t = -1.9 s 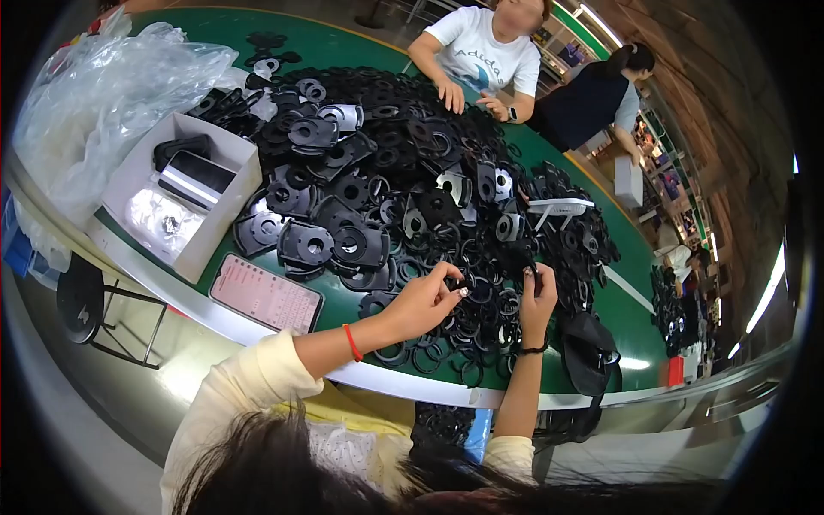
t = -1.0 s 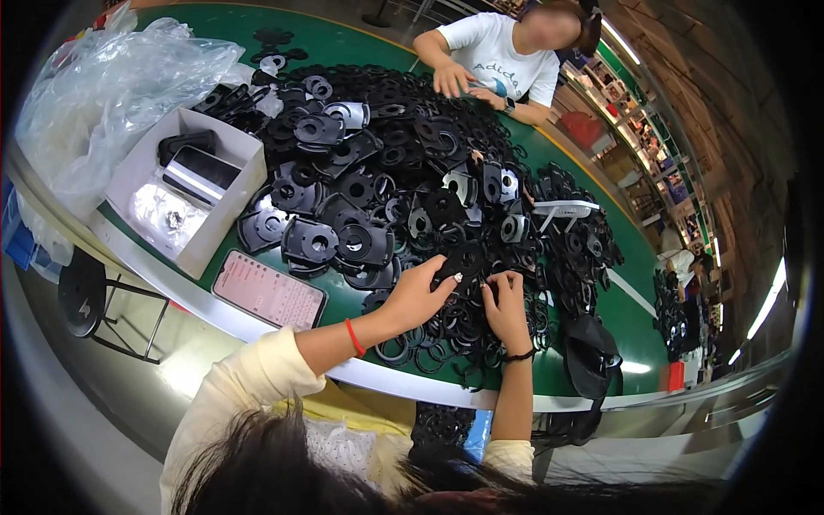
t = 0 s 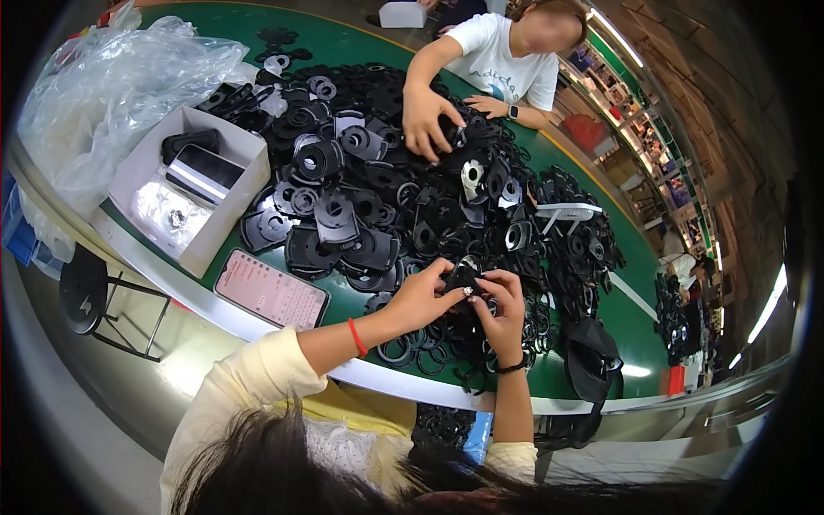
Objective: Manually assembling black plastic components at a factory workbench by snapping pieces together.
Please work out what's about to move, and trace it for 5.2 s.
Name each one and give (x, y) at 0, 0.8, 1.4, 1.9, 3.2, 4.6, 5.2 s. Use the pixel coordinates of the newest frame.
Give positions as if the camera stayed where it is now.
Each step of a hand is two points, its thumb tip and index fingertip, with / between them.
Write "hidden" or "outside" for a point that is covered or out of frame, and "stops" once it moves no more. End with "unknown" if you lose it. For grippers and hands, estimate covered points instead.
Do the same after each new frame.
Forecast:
black plastic plate with round hole: (463, 278) (465, 286) (466, 289) (467, 290) (471, 290) (471, 303) (469, 309)
left hand: (464, 291)/(454, 278) (465, 295)/(453, 283) (461, 287)/(452, 285) (462, 287)/(452, 286) (464, 292)/(449, 290) (469, 301)/(462, 294) (468, 298)/(468, 292)
right hand: (477, 300)/(478, 281) (484, 292)/(484, 283) (523, 278)/(523, 264) (516, 279)/(517, 260) (513, 288)/(520, 265) (486, 290)/(483, 282) (487, 292)/(486, 295)

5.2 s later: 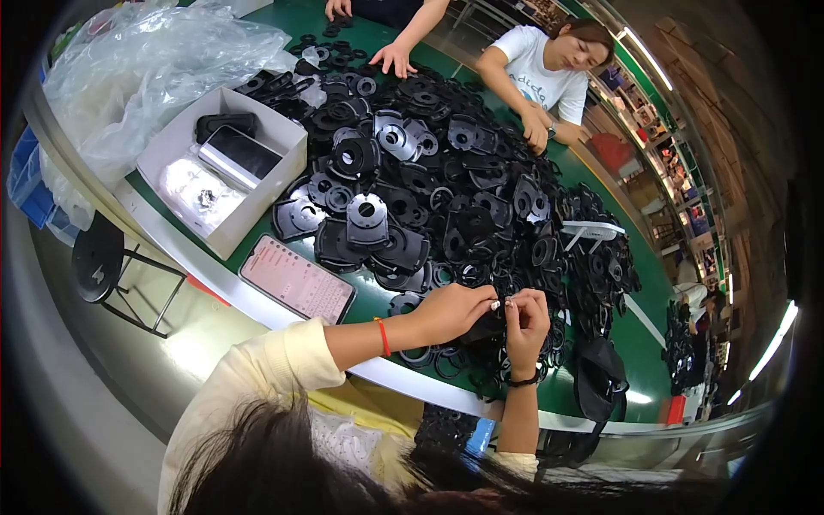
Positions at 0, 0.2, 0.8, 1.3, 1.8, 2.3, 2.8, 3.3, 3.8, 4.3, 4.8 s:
black plastic plate with round hole: (491, 317) (494, 309) (484, 296) (497, 298) (493, 301) (507, 299) (513, 293) (506, 300) (561, 289) hidden hidden
black plastic plate with round hole: hidden hidden hidden hidden hidden hidden hidden hidden hidden (547, 296) (510, 292)
left hand: (491, 305)/(491, 300) (497, 306)/(488, 289) (492, 291)/(482, 269) (493, 304)/(488, 280) (490, 305)/(490, 282) (495, 300)/(491, 289) (494, 297)/(485, 306) (486, 289)/(479, 293) (487, 295)/(487, 300) (489, 300)/(485, 301) (492, 303)/(491, 292)
right hand: (510, 301)/(509, 305) (520, 298)/(517, 301) (493, 310)/(500, 306) (515, 300)/(501, 312) (500, 307)/(492, 319) (515, 309)/(501, 311) (521, 305)/(505, 305) (493, 316)/(485, 318) (554, 303)/(540, 304) (552, 299)/(556, 290) (519, 299)/(535, 281)

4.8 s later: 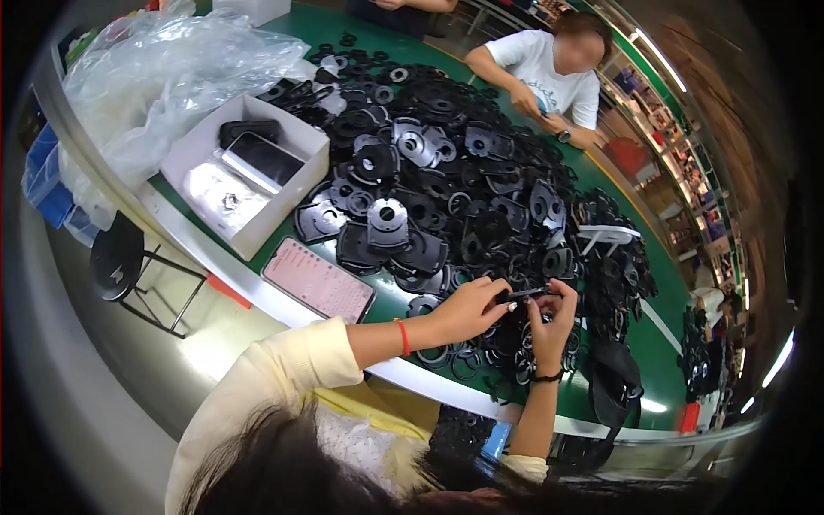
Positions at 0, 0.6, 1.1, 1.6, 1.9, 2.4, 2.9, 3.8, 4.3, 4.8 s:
black plastic plate with round hole: (525, 295) (512, 284) (514, 278) (512, 278) (514, 278) (513, 279) (513, 279) (516, 298) (503, 305) (503, 298)
right hand: (534, 302)/(550, 284) (528, 305)/(535, 301) (561, 292)/(558, 287) (556, 296)/(560, 286) (543, 308)/(543, 300) (538, 313)/(536, 305) (560, 304)/(551, 292) (535, 307)/(535, 304) (519, 309)/(523, 304) (523, 306)/(531, 290)

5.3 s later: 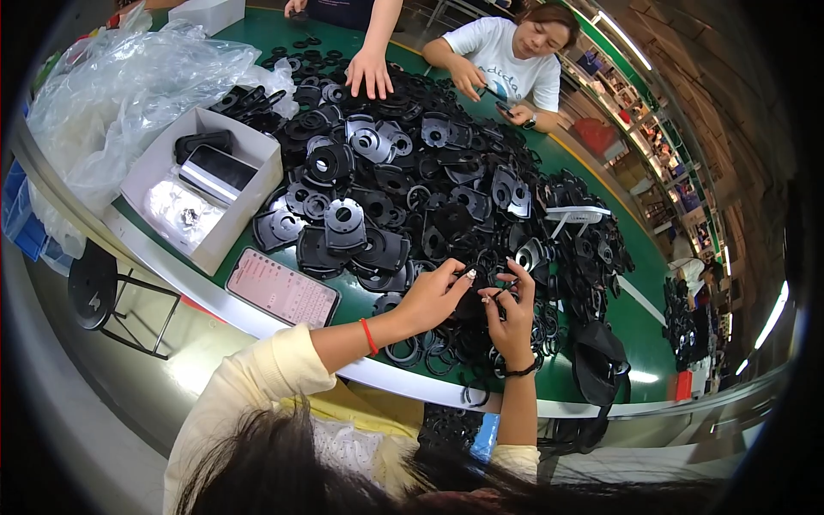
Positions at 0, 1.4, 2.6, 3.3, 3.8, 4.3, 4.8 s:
black plastic plate with round hole: (472, 286) (481, 304) (479, 306) (486, 301) (481, 300) (489, 290) (559, 265)
left hand: (471, 279)/(463, 275) (480, 307)/(481, 294) (481, 292)/(474, 284) (488, 294)/(493, 279) (480, 295)/(483, 275) (470, 282)/(468, 288) (471, 309)/(480, 293)
right hand: (489, 298)/(487, 291) (493, 299)/(490, 288) (500, 288)/(497, 290) (501, 297)/(489, 297) (486, 302)/(484, 298) (492, 299)/(490, 314) (564, 281)/(549, 287)

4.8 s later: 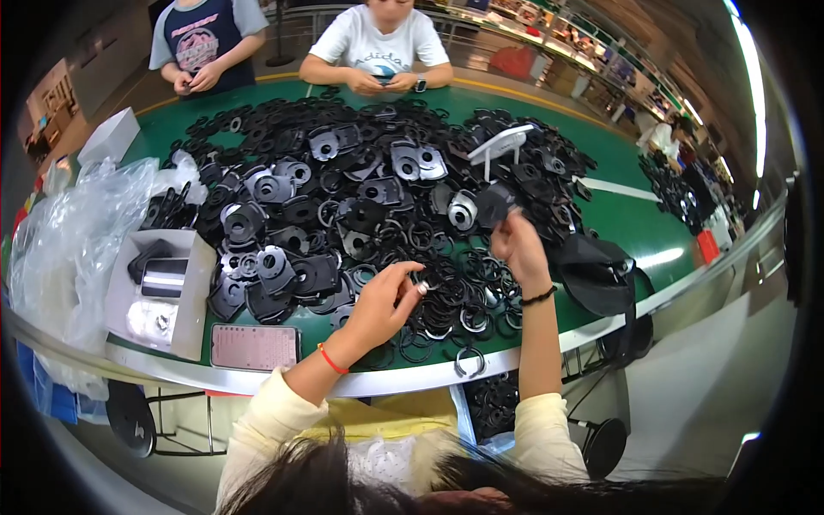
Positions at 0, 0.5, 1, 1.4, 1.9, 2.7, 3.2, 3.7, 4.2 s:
pile of black plastic rings: (453, 299) (453, 299) (452, 269) (443, 266) (442, 262) (434, 259) (431, 255) (435, 245) (427, 252)
left hand: (419, 289)/(421, 271) (487, 371)/(503, 346) (446, 332)/(461, 305) (440, 314)/(450, 282) (445, 313)/(446, 268) (449, 308)/(449, 259) (453, 303)/(449, 253) unknown
right hand: (508, 216)/(497, 230) (520, 225)/(528, 223) (489, 252)/(512, 243) (470, 258)/(501, 248) (462, 251)/(499, 247) (460, 236)/(500, 239) (457, 232)/(489, 236) (456, 237)/(483, 227) (447, 225)/(473, 225)

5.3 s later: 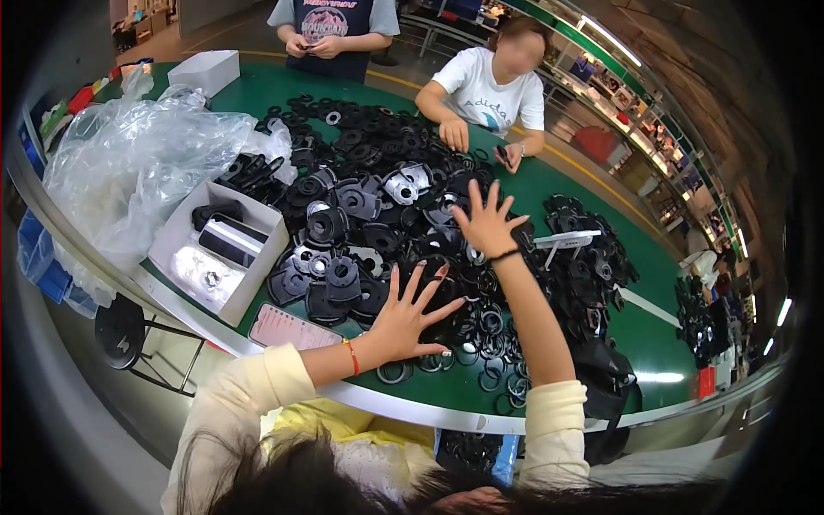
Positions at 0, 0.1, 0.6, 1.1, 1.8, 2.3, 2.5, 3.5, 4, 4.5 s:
pile of black plastic rings: (461, 315) (463, 318) (474, 330) (449, 334) stops
left hand: (447, 351)/(464, 301) (449, 345)/(462, 298) (455, 341)/(464, 309) (540, 393)/(547, 375) (569, 397)/(579, 380) (563, 385)/(575, 368) (562, 385)/(575, 369) (520, 440)/(533, 432) (380, 364)/(391, 346) (366, 302)/(346, 262)
right hand: (453, 212)/(475, 184) (437, 236)/(449, 203) (457, 252)/(474, 219) (463, 270)/(474, 242) (480, 283)/(472, 257) (485, 288)/(469, 261) (484, 293)/(469, 262) (413, 223)/(411, 212) (395, 224)/(401, 215) (405, 250)/(408, 240)

